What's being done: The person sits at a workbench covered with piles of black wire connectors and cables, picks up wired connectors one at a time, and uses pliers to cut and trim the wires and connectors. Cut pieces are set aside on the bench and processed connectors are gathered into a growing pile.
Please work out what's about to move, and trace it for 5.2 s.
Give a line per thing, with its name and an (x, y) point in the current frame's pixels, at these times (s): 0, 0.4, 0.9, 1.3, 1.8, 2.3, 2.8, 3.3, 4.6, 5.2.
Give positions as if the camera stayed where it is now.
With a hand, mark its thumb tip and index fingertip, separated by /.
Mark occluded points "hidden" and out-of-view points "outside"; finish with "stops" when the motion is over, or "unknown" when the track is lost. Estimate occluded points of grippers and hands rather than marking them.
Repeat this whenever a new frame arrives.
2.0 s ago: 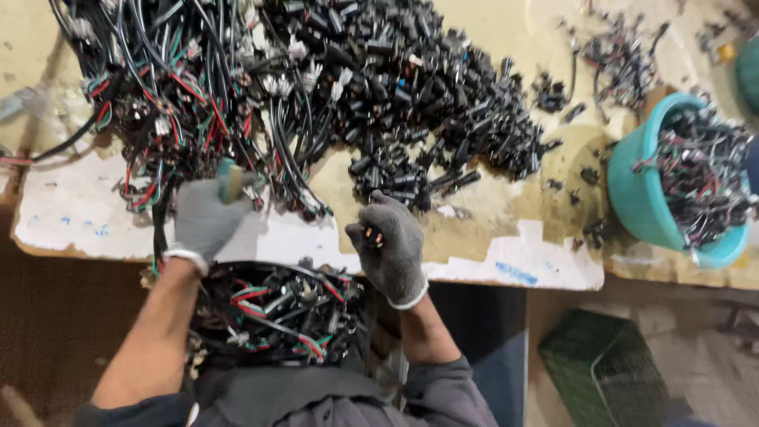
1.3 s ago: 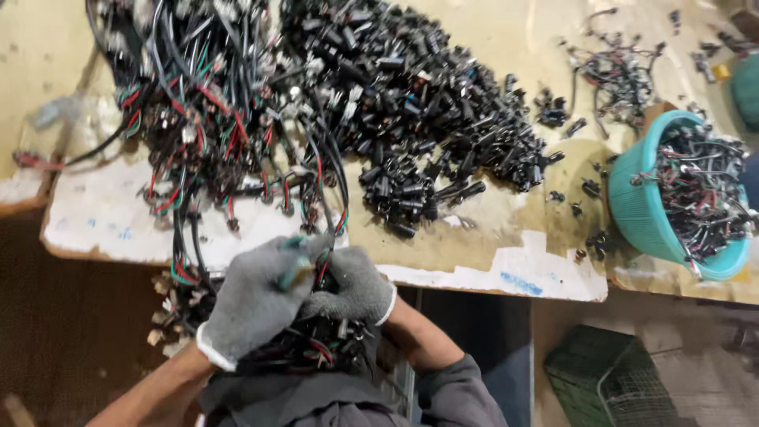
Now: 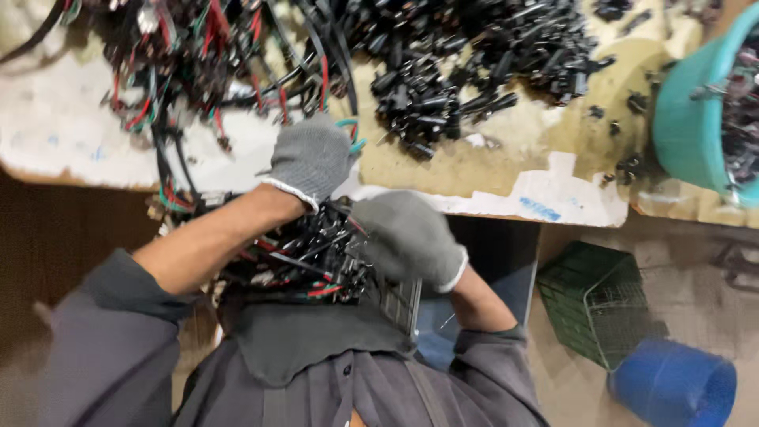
teal and yellow handled pliers: (350, 135) (292, 109) (257, 129) (293, 135) (256, 131) (285, 133) (288, 135) (240, 88) (299, 126) (284, 124)
black cylindrical connector: hidden hidden (403, 168) (381, 189) (387, 186) (373, 187) (380, 193) (365, 187) hidden hidden
black cable with red and green wires: hidden hidden hidden hidden hidden (316, 80) (316, 80) (319, 77) (283, 275) hidden
left hand: (355, 154)/(331, 148) (316, 131)/(295, 132) (278, 151)/(276, 139) (304, 146)/(288, 140) (271, 155)/(251, 148) (298, 157)/(279, 136) (307, 158)/(280, 150) (280, 129)/(290, 95) (318, 134)/(297, 128) (295, 151)/(278, 139)
right hand: (365, 246)/(358, 220) (413, 163)/(425, 147) (388, 157)/(395, 153) (371, 184)/(377, 171) (360, 185)/(377, 171) (350, 184)/(368, 176) (356, 185)/(376, 180) (334, 187)/(357, 176) (346, 214)/(352, 183) (371, 92)/(387, 91)

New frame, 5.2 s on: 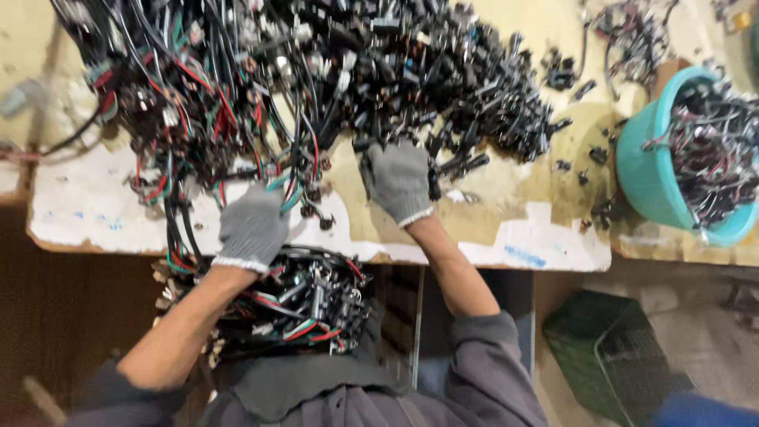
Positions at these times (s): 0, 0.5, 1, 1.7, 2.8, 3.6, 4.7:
teal and yellow handled pliers: (285, 192) (272, 193) (297, 225) (309, 409) (270, 198) (261, 200) (250, 207)
black cable with red and green wires: hidden hidden (333, 204) (287, 259) hidden hidden hidden
black cable with red and green wires: hidden hidden hidden hidden hidden (333, 210) (313, 200)
left hand: (295, 216)/(279, 206) (280, 220)/(272, 198) (321, 249)/(329, 224) (335, 370)/(349, 347) (284, 222)/(265, 205) (307, 231)/(311, 208) (300, 230)/(302, 221)
right hand: (361, 161)/(374, 159) (433, 154)/(429, 143) (317, 275)/(325, 228) (311, 322)/(311, 300) (391, 151)/(398, 133) (355, 241)/(354, 241) (354, 258)/(359, 255)

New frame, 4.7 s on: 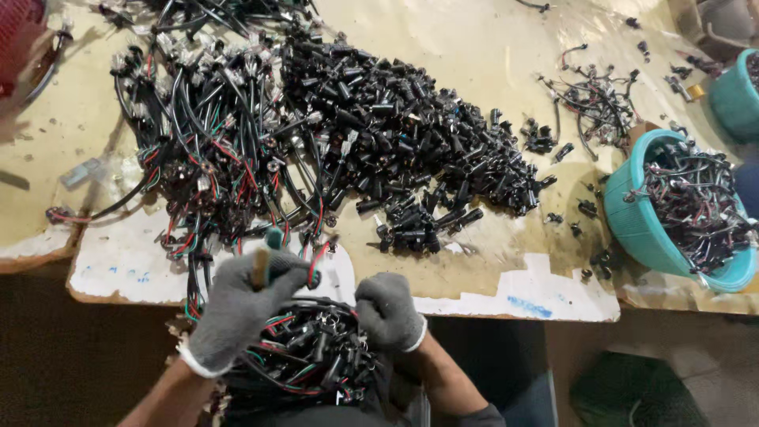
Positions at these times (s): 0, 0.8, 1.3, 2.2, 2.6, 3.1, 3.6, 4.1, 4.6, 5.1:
teal and yellow handled pliers: (267, 257) (268, 226) (314, 232) (228, 200) (327, 262) (327, 279) (331, 299) (308, 264) (296, 259) (300, 275)
black cylindrical connector: hidden (372, 289) (367, 296) (361, 285) (359, 281) (363, 296) (372, 289) (382, 282) (394, 273) (403, 216)
black cable with red and green wires: (321, 251) (332, 233) hidden hidden hidden hidden hidden hidden hidden hidden
left hand: (309, 278)/(311, 270) (268, 229)/(268, 190) (273, 206)/(309, 212) (269, 205)/(284, 212) (350, 285)/(348, 276) (344, 301)/(336, 287) (348, 315)/(351, 299) (321, 279)/(309, 269) (292, 264)/(286, 263) (290, 277)/(292, 270)
right hand: (359, 307)/(364, 304) (345, 283)/(361, 281) (339, 295)/(348, 270) (478, 250)/(490, 234) (356, 292)/(361, 276) (340, 293)/(349, 279) (345, 307)/(348, 293) (383, 296)/(378, 302) (371, 253)/(384, 250) (385, 192)/(396, 180)

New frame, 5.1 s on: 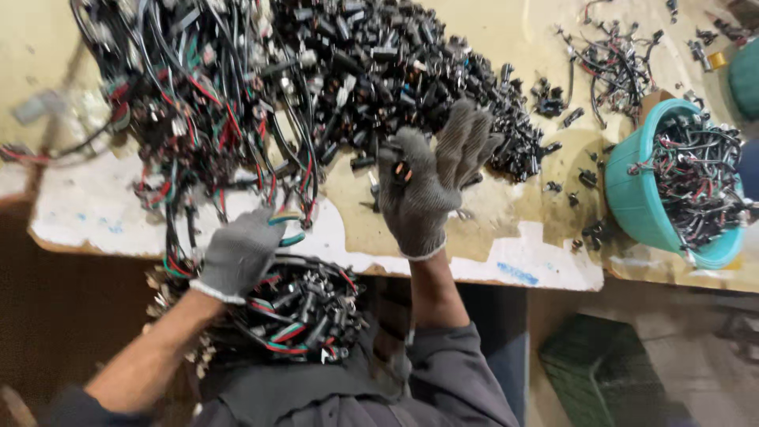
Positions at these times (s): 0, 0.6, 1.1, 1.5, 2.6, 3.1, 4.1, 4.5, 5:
teal and yellow handled pliers: (286, 229) (276, 209) (262, 203) (290, 226) (257, 187) (302, 174) (283, 223) (282, 218) (285, 225)
black cylindrical connector: (402, 172) (348, 243) (336, 239) hidden hidden hidden hidden hidden hidden
black cylindrical connector: hidden hidden hidden hidden hidden hidden (434, 190) (356, 241) (327, 270)
black cable with red and green wires: hidden hidden hidden hidden (331, 179) (331, 179) (331, 179) (331, 179) (322, 214)
left hand: (275, 231)/(278, 224) (276, 224)/(272, 215) (280, 213)/(275, 210) (320, 258)/(329, 240) (286, 196)/(271, 191) (305, 191)/(295, 189) (284, 235)/(276, 228) (288, 232)/(276, 222) (325, 245)/(311, 252)
right hand: (384, 144)/(398, 130) (320, 253)/(318, 235) (314, 248)/(323, 230) (308, 279)/(308, 235) (495, 341)/(441, 268) (415, 204)/(420, 185) (424, 188)/(437, 174) (338, 237)/(355, 228) (305, 295)/(318, 255)

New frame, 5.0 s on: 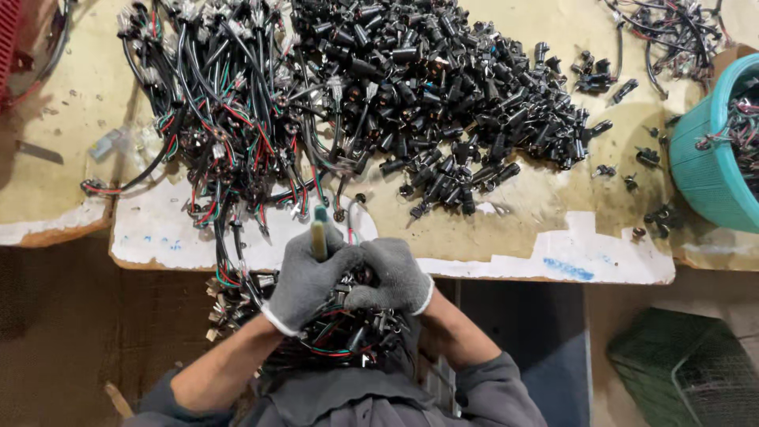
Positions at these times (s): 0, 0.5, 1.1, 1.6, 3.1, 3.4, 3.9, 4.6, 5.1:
teal and yellow handled pliers: (319, 235) (289, 213) (351, 420) (335, 241) (322, 238) (207, 241) (336, 272) (327, 224) (321, 236)
black cable with red and green wires: (350, 223) (353, 235) (312, 282) (301, 361) hidden hidden hidden hidden hidden
black cable with red and green wires: hidden hidden hidden hidden (358, 234) (363, 235) (269, 247) hidden hidden
left hand: (358, 251)/(346, 258) (321, 232)/(325, 248) (363, 405)/(379, 384) (350, 251)/(323, 247) (346, 259)/(350, 239) (281, 260)/(294, 263) (369, 288)/(365, 293) (336, 243)/(319, 238) (321, 247)/(322, 239)
right hand: (342, 300)/(352, 261) (339, 284)/(347, 260) (352, 340)/(348, 319) (378, 295)/(373, 263) (334, 284)/(330, 242) (334, 288)/(341, 272) (346, 350)/(334, 312) (401, 176)/(468, 133) (416, 124)/(468, 67)

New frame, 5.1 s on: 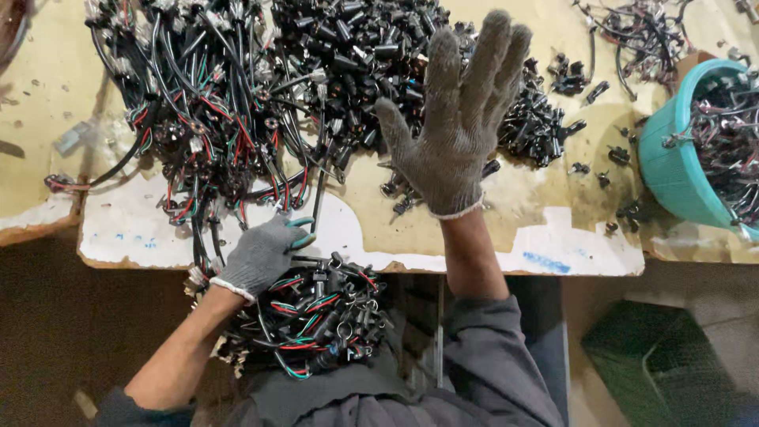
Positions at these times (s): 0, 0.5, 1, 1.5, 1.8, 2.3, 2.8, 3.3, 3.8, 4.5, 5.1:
teal and yellow handled pliers: (301, 231) (305, 230) (299, 228) (296, 227) (284, 218) (250, 197) (256, 210) (265, 211) (244, 222) (166, 186) (285, 243)
black cylindrical connector: hidden hidden hidden hidden hidden hidden hidden hidden hidden (383, 214) (347, 266)
black cable with red and green wires: (318, 204) hidden hidden hidden (308, 210) (322, 213) (305, 207) (310, 212) (293, 229) (324, 227) (352, 225)
left hand: (302, 243)/(303, 235) (310, 248)/(314, 228) (303, 239)/(307, 230) (300, 240)/(303, 226) (297, 242)/(302, 227) (285, 229)/(293, 214) (291, 242)/(296, 227) (296, 246)/(301, 231) (279, 258)/(280, 242) (233, 209)/(235, 192) (311, 249)/(318, 242)

